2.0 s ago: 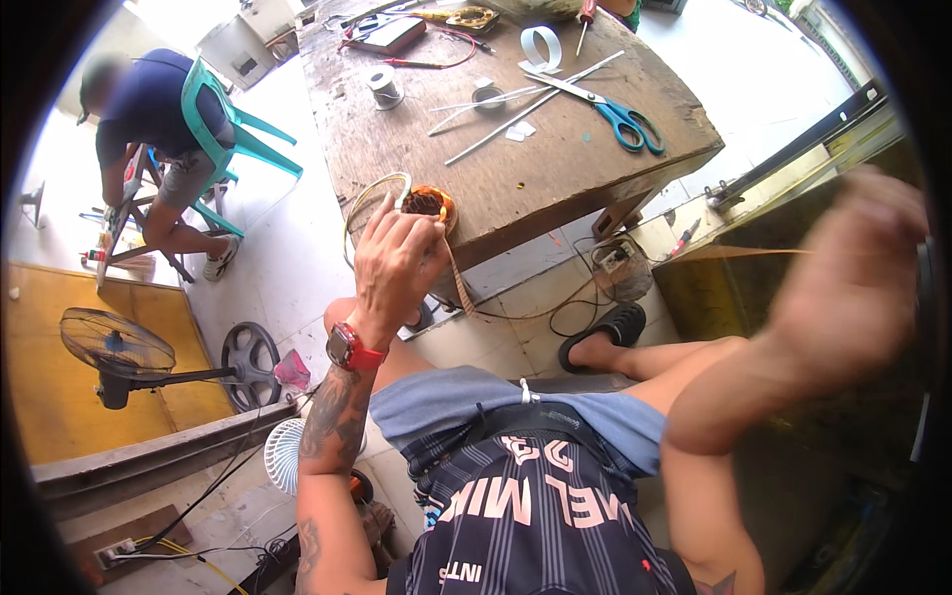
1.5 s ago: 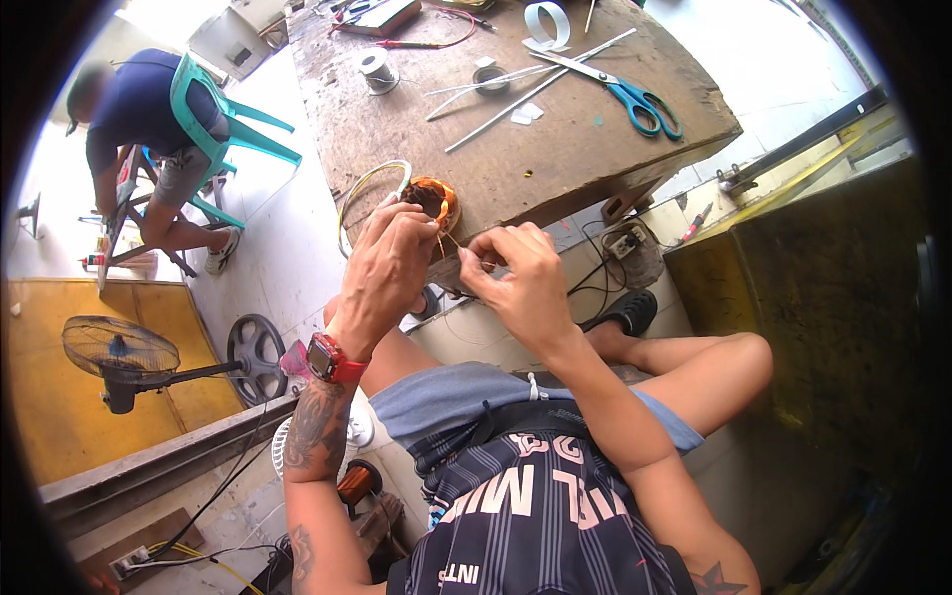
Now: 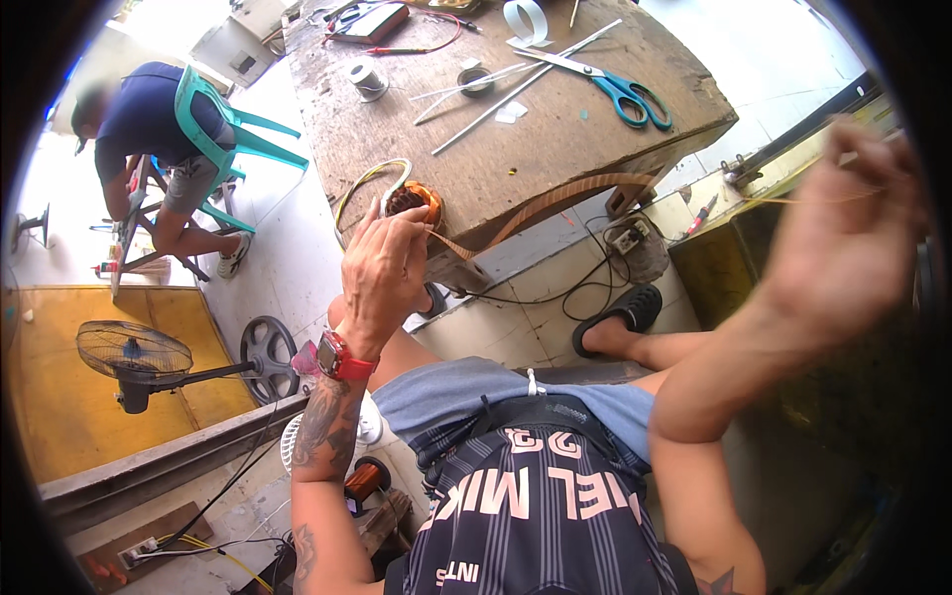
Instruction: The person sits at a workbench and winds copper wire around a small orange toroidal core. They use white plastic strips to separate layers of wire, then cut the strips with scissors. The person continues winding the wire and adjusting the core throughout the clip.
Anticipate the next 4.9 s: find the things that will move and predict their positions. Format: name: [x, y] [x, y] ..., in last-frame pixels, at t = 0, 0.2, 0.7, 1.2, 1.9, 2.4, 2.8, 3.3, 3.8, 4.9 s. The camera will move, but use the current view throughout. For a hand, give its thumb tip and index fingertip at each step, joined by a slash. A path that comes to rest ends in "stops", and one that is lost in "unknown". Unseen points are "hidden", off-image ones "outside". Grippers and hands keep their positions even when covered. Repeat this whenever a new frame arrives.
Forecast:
thin copper-colored winding strand: hidden [461, 242] [445, 254] [449, 247] [446, 246] [471, 204] [462, 219] [452, 234] [452, 244] [460, 235]
left hand: [423, 232]/[420, 227] [420, 235]/[417, 229] [423, 237]/[421, 230] [427, 236]/[421, 228] [423, 238]/[421, 230] [425, 237]/[420, 220] [441, 225]/[424, 200] [420, 241]/[422, 230] [426, 239]/[425, 230] [428, 243]/[423, 235]

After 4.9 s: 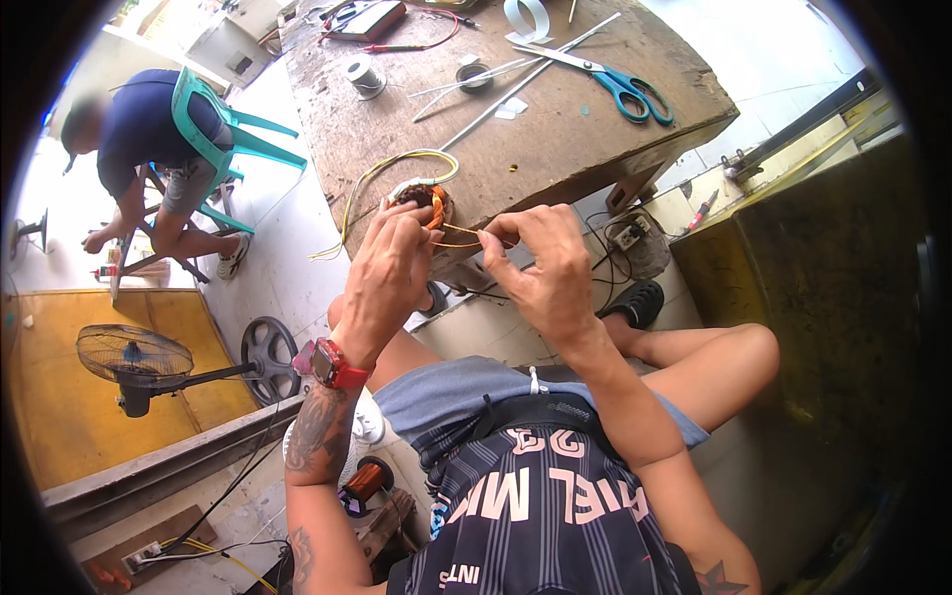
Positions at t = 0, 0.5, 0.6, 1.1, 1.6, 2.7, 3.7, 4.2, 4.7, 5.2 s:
thin copper-colored winding strand: [461, 234] [460, 241] [478, 226] [711, 124] [465, 231] [480, 205] [448, 223] [460, 230] [445, 267] [443, 231]
left hand: [429, 241]/[424, 234] [426, 237]/[427, 231] [427, 237]/[424, 228] [451, 222]/[440, 221] [433, 245]/[432, 232] [420, 239]/[421, 217] [422, 238]/[419, 226] [429, 228]/[421, 217] [418, 231]/[421, 225] [421, 238]/[422, 227]
right hand: [493, 243]/[500, 235] [446, 216]/[451, 189] [477, 224]/[486, 193] [768, 139]/[783, 102] [482, 252]/[494, 247] [570, 202]/[608, 181] [469, 228]/[476, 218] [480, 186]/[488, 157] [534, 150]/[528, 117] [457, 243]/[472, 233]

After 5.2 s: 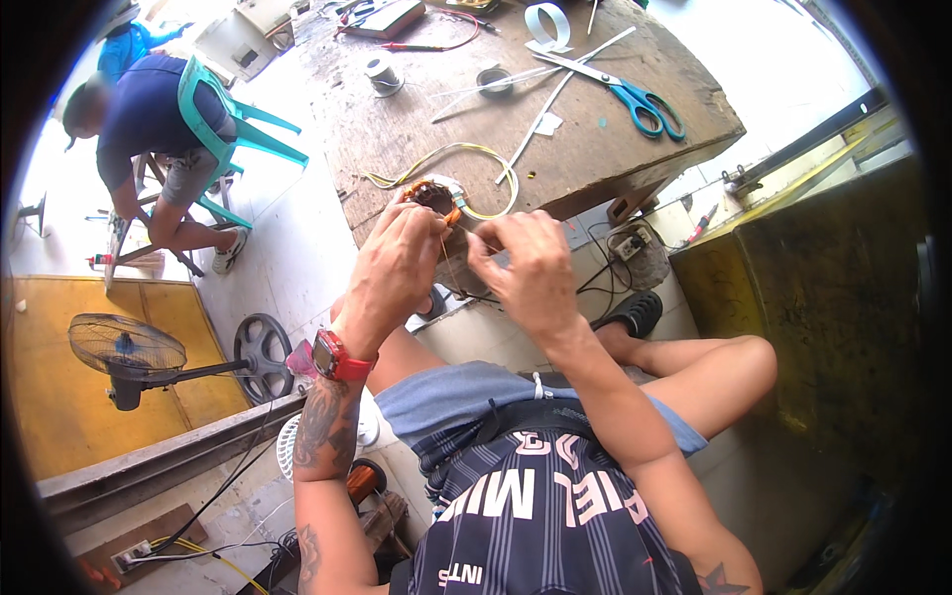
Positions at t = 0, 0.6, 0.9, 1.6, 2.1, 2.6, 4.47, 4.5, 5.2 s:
copper-wound ring core with lead wires: [433, 202] [438, 206] [437, 203] [403, 177] [443, 202] [456, 207] stops
thin copper-colored winding strand: [458, 234] [484, 201] [483, 270] [455, 277] [462, 276] [464, 284] [516, 230] [507, 235] [488, 247]
left hand: [434, 240]/[437, 228] [457, 230]/[446, 216] [456, 225]/[446, 211] [410, 216]/[415, 198] [443, 244]/[453, 227] [454, 267]/[468, 253] [457, 235]/[446, 229] stops
right hand: [473, 246]/[487, 237] [518, 174]/[546, 165] [511, 322]/[547, 317] [461, 241]/[464, 177] [499, 290]/[477, 307] [486, 257]/[461, 255] [573, 206]/[574, 164] [558, 215]/[561, 183] [508, 265]/[519, 261]

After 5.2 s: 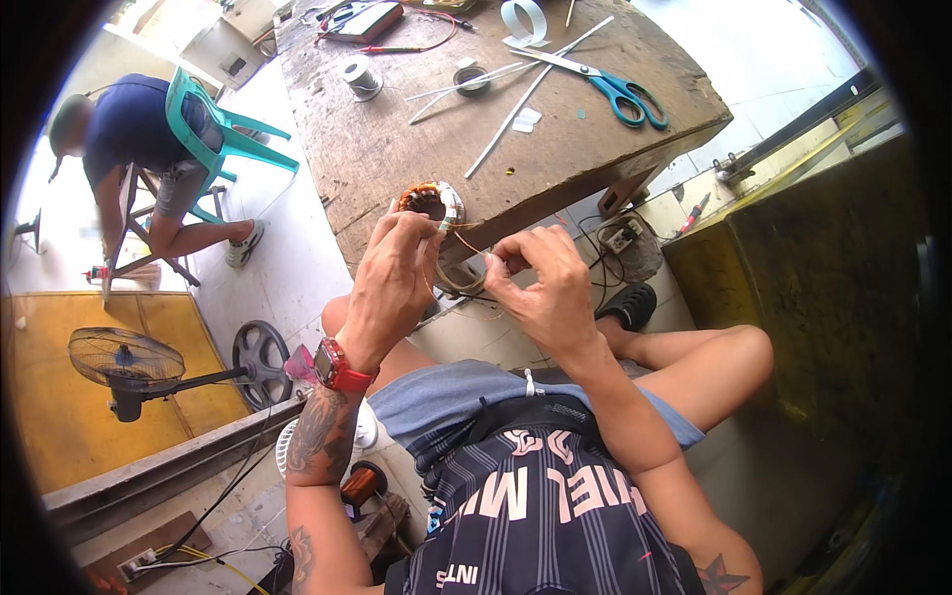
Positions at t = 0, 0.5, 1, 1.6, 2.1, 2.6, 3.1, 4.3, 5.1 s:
thin copper-colored winding strand: [469, 245] [470, 238] [468, 225] [466, 230] [488, 248] [475, 227] [484, 233] [461, 228] [470, 238]
left hand: [437, 240]/[431, 230] [435, 242]/[431, 230] [437, 241]/[433, 230] [439, 238]/[431, 231] [446, 245]/[440, 232] [450, 235]/[449, 224] [448, 235]/[441, 221] [437, 247]/[434, 225] [443, 247]/[441, 237]
right hand: [489, 264]/[501, 259] [489, 248]/[499, 245] [465, 238]/[467, 227] [496, 173]/[499, 150] [532, 272]/[560, 295] [523, 242]/[509, 236] [519, 234]/[530, 224] [467, 212]/[479, 183] [485, 274]/[504, 292]

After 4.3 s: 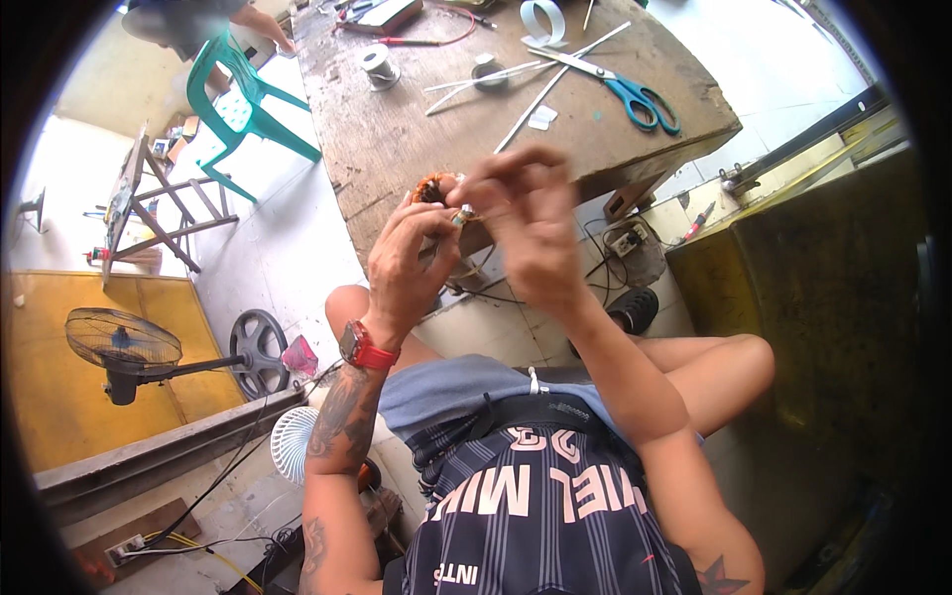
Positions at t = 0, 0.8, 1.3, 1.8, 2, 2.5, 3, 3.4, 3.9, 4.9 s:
copper-wound ring core with lead wires: [442, 199] [446, 200] [441, 199] [444, 194] [443, 193] [440, 194] [440, 194] [442, 186] [440, 190] [414, 195]
thin copper-colored winding strand: [476, 219] [481, 231] [467, 228] [489, 228] [469, 283] [450, 225] [463, 264] [480, 217] [457, 272] [417, 247]
blue-handled scissors: [614, 80] [614, 80] [614, 80] [614, 80] [614, 80] [614, 80] [614, 80] [614, 80] [610, 79] [505, 309]
left hand: [448, 238]/[447, 216] [455, 239]/[453, 228] [460, 231]/[473, 209] [467, 220]/[460, 209] [460, 218]/[456, 202] [454, 227]/[447, 206] [454, 239]/[468, 233] [453, 211]/[446, 203] [455, 223]/[455, 212] [410, 242]/[398, 235]
right hand: [485, 201]/[499, 173] [495, 267]/[512, 287] [485, 239]/[476, 240] [510, 258]/[508, 252] [489, 318]/[481, 306] [478, 240]/[477, 231] [495, 268]/[491, 259] [498, 259]/[497, 247] [621, 112]/[623, 104] [515, 349]/[513, 335]

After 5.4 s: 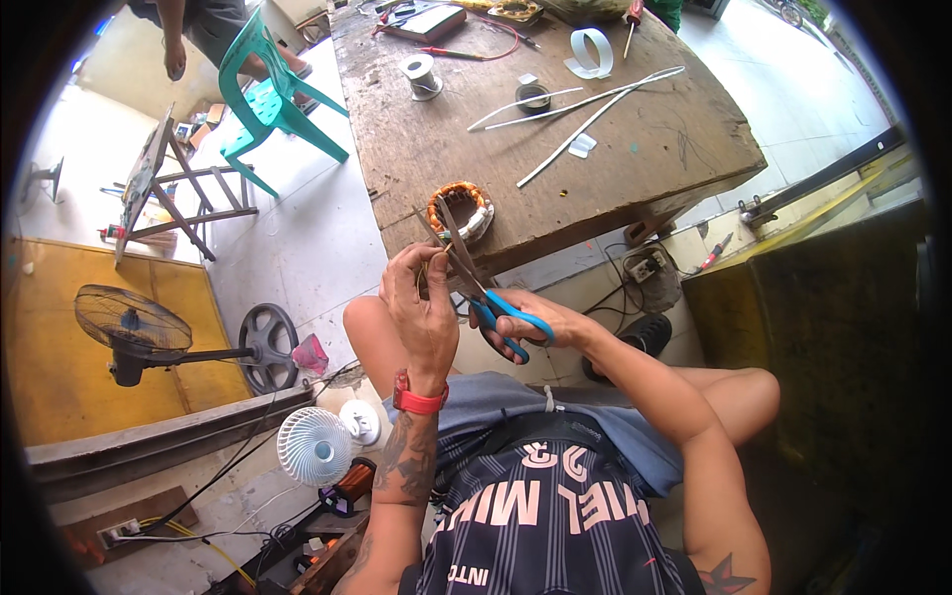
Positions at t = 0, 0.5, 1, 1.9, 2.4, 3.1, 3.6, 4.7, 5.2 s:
copper-wound ring core with lead wires: [461, 213] [461, 213] [461, 213] [458, 193] [463, 194] [458, 206] [458, 208] [458, 199] [462, 201]
blue-handled scissors: [485, 296] [542, 238] [617, 131] stops
left hand: [442, 260]/[437, 255] [374, 246]/[390, 263] [489, 264]/[435, 187] [408, 187]/[485, 184] [304, 278]/[349, 248] [445, 202]/[475, 204] [437, 186]/[430, 178] [471, 234]/[469, 218] [480, 234]/[473, 216]
right hand: [498, 325]/[471, 320] [551, 294]/[548, 235] [559, 114]/[576, 55] [452, 241]/[447, 185] [449, 218]/[446, 196] [472, 242]/[453, 167] [490, 205]/[477, 168] [486, 225]/[484, 210] [517, 213]/[498, 154]

